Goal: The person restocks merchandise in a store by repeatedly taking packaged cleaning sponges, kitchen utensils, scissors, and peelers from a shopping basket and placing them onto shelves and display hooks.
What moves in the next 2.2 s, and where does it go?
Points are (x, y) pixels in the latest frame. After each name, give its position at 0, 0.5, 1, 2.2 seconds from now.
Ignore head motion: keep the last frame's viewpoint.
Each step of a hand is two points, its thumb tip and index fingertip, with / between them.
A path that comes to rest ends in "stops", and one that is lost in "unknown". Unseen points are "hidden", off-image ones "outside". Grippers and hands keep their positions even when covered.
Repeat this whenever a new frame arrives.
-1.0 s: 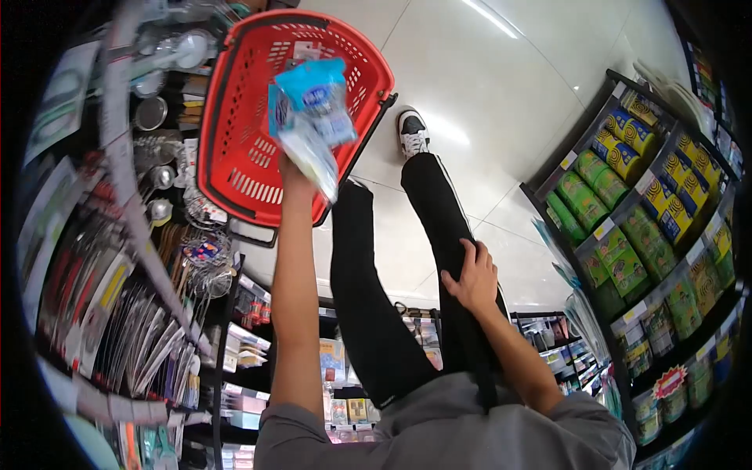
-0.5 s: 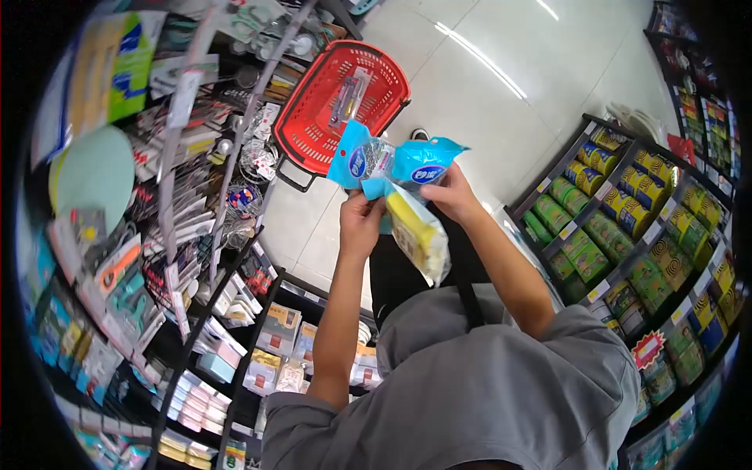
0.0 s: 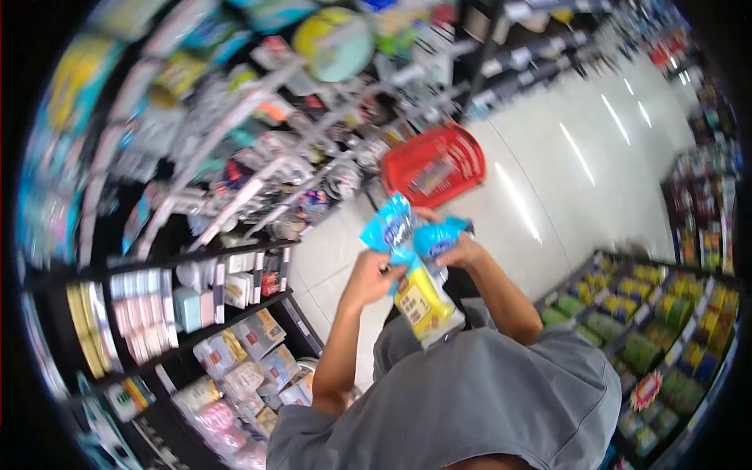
yellow sponge pack with blue top: (423, 302) (311, 333) (249, 256) (185, 102)
bunch of blue scourer packs: (415, 236) (319, 265) (339, 217) (387, 165)
left hand: (402, 268)/(402, 269) (287, 337)/(289, 332) (208, 247)/(211, 246) (155, 92)/(147, 91)
right hand: (437, 265)/(415, 212) (336, 286)/(323, 258) (360, 246)/(341, 185) (400, 184)/(389, 149)

